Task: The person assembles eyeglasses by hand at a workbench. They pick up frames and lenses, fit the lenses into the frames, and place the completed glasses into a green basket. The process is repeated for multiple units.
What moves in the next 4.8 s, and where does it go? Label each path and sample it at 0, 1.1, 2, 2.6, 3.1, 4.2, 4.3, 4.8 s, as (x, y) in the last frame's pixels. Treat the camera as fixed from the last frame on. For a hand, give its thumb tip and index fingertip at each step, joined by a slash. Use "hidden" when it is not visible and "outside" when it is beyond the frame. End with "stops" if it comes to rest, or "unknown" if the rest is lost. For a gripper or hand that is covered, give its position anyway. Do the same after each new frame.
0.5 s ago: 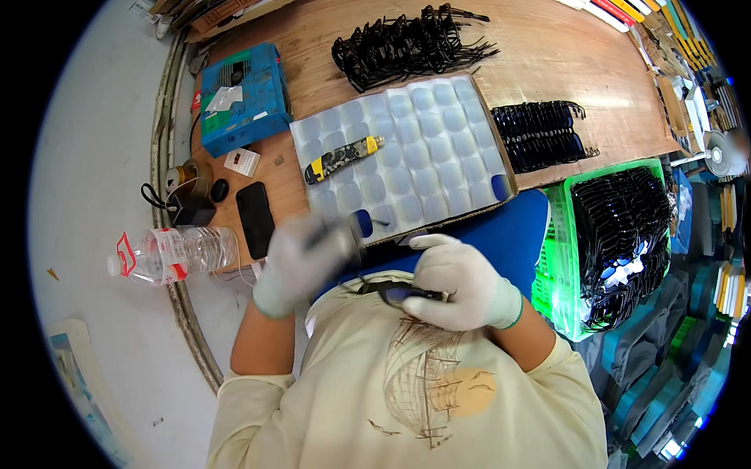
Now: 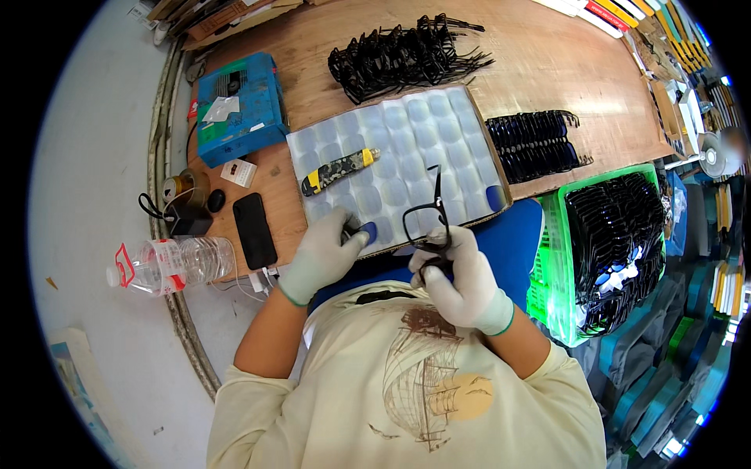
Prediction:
black eyeglass frame: (431, 240) (387, 262) (573, 135) stops
black eyeglass frame: hidden hidden (344, 83) (313, 102) (369, 224) (405, 247) (405, 245) (378, 268)
dark blue lens: (367, 233) (381, 262) hidden hidden hidden hidden hidden hidden
dark blue lens: (494, 198) (494, 198) (494, 198) (491, 195) (416, 233) (411, 247) (414, 243) (392, 274)
left hand: (366, 242)/(351, 229) (378, 278)/(375, 265) (352, 77)/(340, 85) (312, 98)/(316, 97) (361, 245)/(368, 237) (387, 254)/(387, 260) (389, 253)/(391, 251) (375, 292)/(378, 270)
right hand: (431, 269)/(431, 234) (404, 277)/(400, 272) (567, 127)/(567, 139) (490, 208)/(496, 198) (418, 243)/(418, 224) (424, 263)/(427, 263) (426, 264)/(429, 259) (396, 283)/(403, 259)

